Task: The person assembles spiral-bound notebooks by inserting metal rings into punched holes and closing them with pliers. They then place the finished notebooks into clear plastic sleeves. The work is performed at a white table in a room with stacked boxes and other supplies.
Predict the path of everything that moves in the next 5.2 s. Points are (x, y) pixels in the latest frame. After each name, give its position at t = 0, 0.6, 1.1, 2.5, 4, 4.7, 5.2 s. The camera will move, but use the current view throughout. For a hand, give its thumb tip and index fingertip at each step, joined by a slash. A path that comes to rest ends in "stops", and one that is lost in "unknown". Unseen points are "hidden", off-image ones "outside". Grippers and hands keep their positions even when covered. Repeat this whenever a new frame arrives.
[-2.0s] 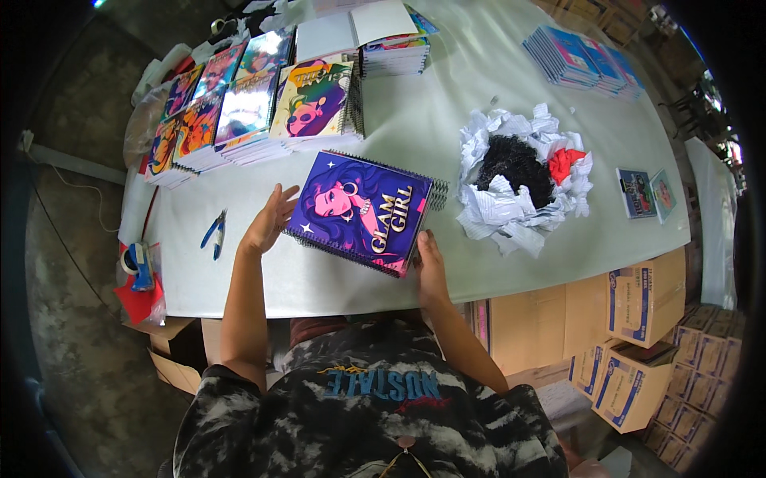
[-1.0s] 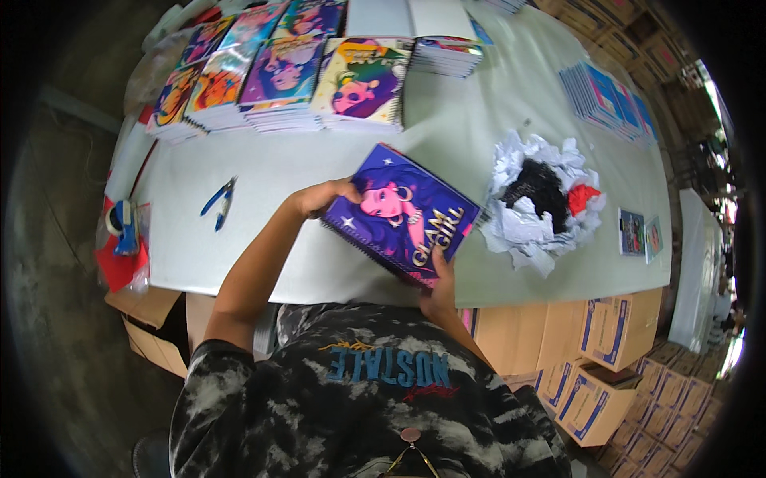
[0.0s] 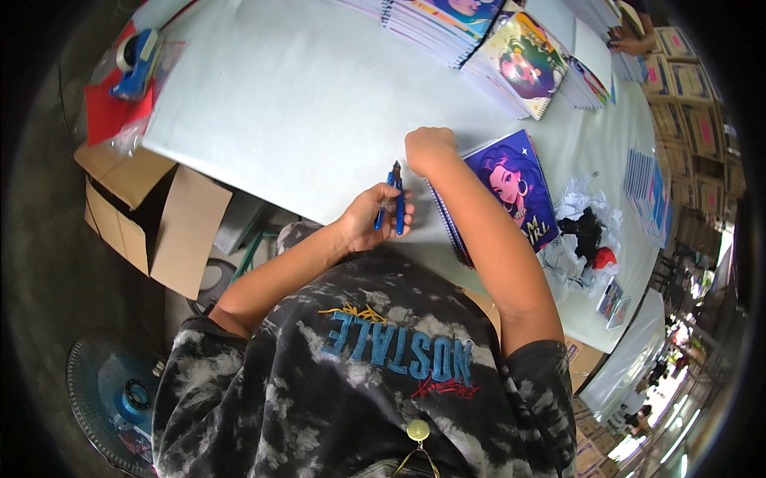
blue-handled cutting pliers: (393, 195) (410, 202) (412, 211) (414, 206) (423, 203) (435, 202) (434, 199)
left hand: (394, 187)/(412, 197) (412, 189)/(425, 210) (417, 195)/(428, 218) (420, 182)/(428, 211) (425, 183)/(432, 214) (433, 178)/(441, 211) (430, 178)/(439, 212)
right hand: (421, 160)/(421, 155) (417, 160)/(420, 148) (420, 164)/(419, 155) (425, 162)/(422, 153) (430, 153)/(421, 142) stops

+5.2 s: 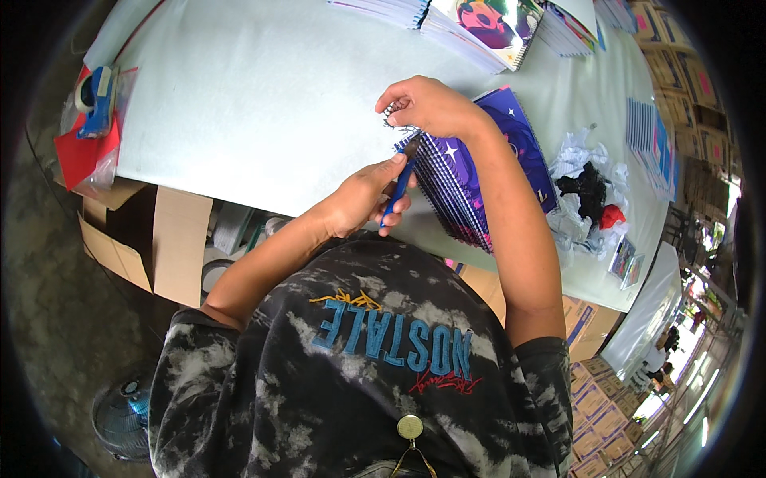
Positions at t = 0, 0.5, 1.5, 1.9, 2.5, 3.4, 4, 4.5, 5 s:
blue-handled cutting pliers: (401, 176) (403, 176) (320, 141) (322, 134) (335, 145) (405, 180) (401, 179) stops
left hand: (396, 152)/(414, 187) (393, 148)/(415, 186) (339, 151)/(317, 131) (328, 145)/(308, 123) (335, 163)/(320, 131) (391, 156)/(427, 184) (385, 146)/(426, 182) (387, 149)/(419, 184) (391, 154)/(412, 184)
right hand: (393, 120)/(382, 111) (389, 116)/(383, 106) (609, 152)/(616, 142) (404, 105)/(406, 89) (532, 90)/(538, 96) (435, 158)/(433, 127) (438, 157)/(434, 126) (437, 161)/(434, 124) (438, 163)/(437, 119)

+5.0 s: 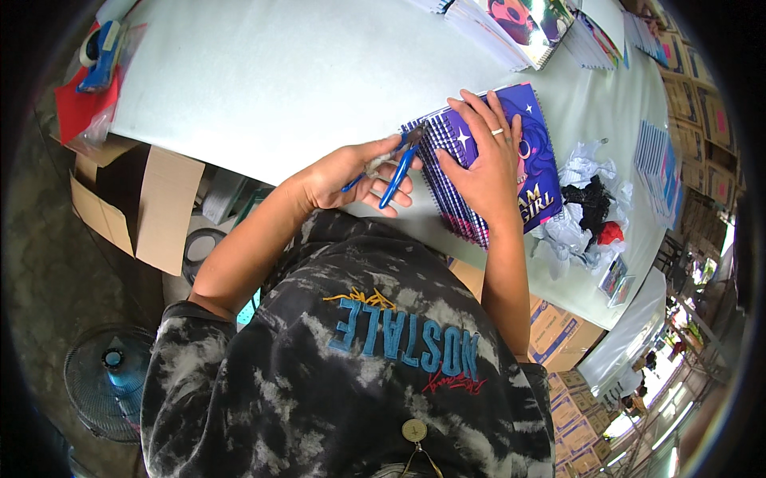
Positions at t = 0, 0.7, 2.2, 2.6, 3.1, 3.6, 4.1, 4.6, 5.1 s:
blue-handled cutting pliers: (399, 160) (402, 146) (395, 146) (392, 148) (390, 148) (390, 146) (389, 144) (394, 137) (508, 93)
left hand: (398, 135)/(416, 169) (403, 149)/(396, 152) (400, 149)/(385, 150) (395, 147)/(384, 155) (394, 151)/(379, 158) (393, 145)/(381, 164) (390, 149)/(379, 162) (410, 145)/(394, 144) (511, 102)/(494, 96)
right hand: (446, 150)/(451, 104) (442, 149)/(451, 95) (435, 151)/(454, 87) unknown

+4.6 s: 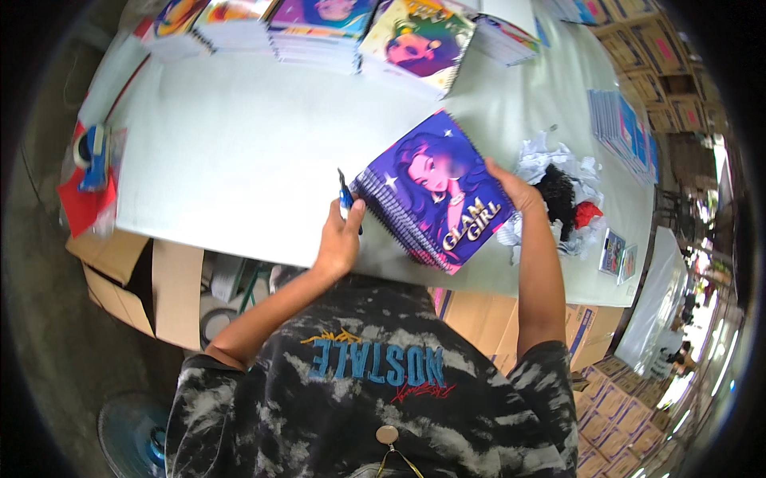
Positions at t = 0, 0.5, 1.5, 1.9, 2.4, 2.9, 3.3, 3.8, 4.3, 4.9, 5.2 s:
blue-handled cutting pliers: (346, 196) (439, 123) (391, 125) (332, 215) (370, 220) (366, 224) stops
left hand: (358, 200)/(351, 201) (441, 131)/(430, 129) (395, 132)/(391, 136) (328, 197)/(348, 207) (365, 202)/(387, 217) (362, 203)/(382, 225) stops
right hand: (485, 156)/(465, 171) (451, 232)/(429, 215) (480, 246)/(466, 225) (384, 173)/(395, 142) (364, 178)/(361, 164) stops

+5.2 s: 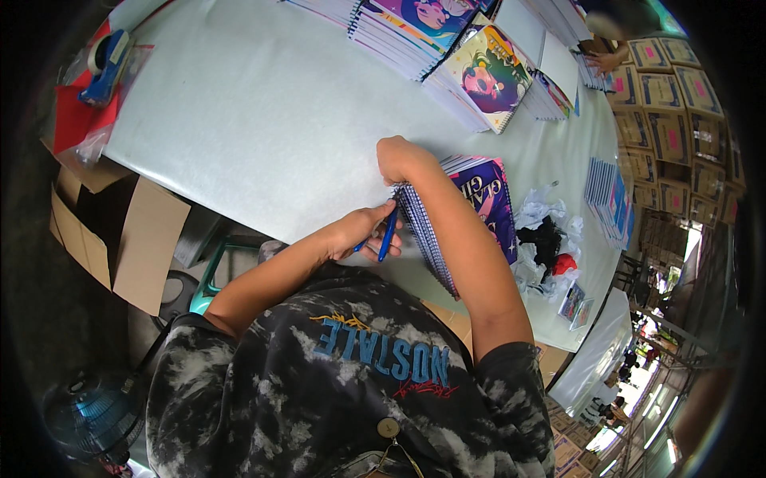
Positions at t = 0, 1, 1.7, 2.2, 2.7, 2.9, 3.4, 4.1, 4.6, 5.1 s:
blue-handled cutting pliers: (385, 226) (387, 229) (389, 232) (399, 233) (401, 230) (401, 225) (296, 148) (294, 144) (285, 142) (311, 164)
bunch of black spiral coil offcuts: hidden (399, 172) (398, 166) (395, 164) (391, 162) (390, 160) (444, 170) (505, 239) (536, 280) hidden
left hand: (392, 200)/(397, 230) (395, 200)/(400, 228) (396, 204)/(401, 233) (402, 202)/(408, 234) (405, 200)/(414, 232) (402, 196)/(413, 231) (308, 154)/(298, 166) (304, 145)/(299, 159) (294, 139)/(293, 150) (313, 154)/(320, 167)
right hand: (391, 184)/(390, 170) (402, 182)/(398, 179) (391, 180)/(388, 173) (387, 179)/(384, 171) (383, 176)/(380, 169) (383, 176)/(379, 168) (447, 155)/(429, 151) (378, 218)/(386, 218) (535, 256)/(538, 252) (546, 237)/(563, 228)

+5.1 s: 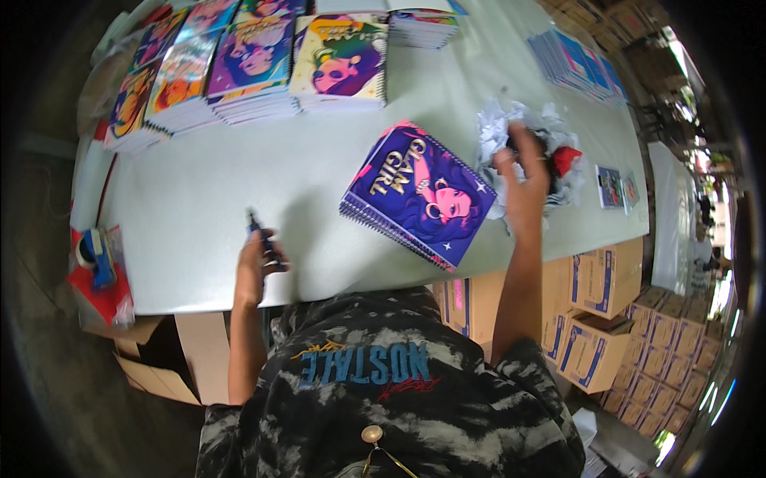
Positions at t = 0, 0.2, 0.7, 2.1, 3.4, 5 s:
blue-handled cutting pliers: (261, 238) (329, 246) (340, 245) (339, 226) (341, 229) (340, 249)
left hand: (254, 232)/(273, 234) (312, 229)/(348, 242) (330, 225)/(356, 242) (341, 230)/(339, 232) (343, 230)/(346, 239) (336, 228)/(355, 248)
right hand: (497, 155)/(512, 132) (374, 218)/(371, 187) (370, 214)/(364, 192) (372, 222)/(363, 176) (372, 225)/(362, 171) (371, 220)/(352, 167)

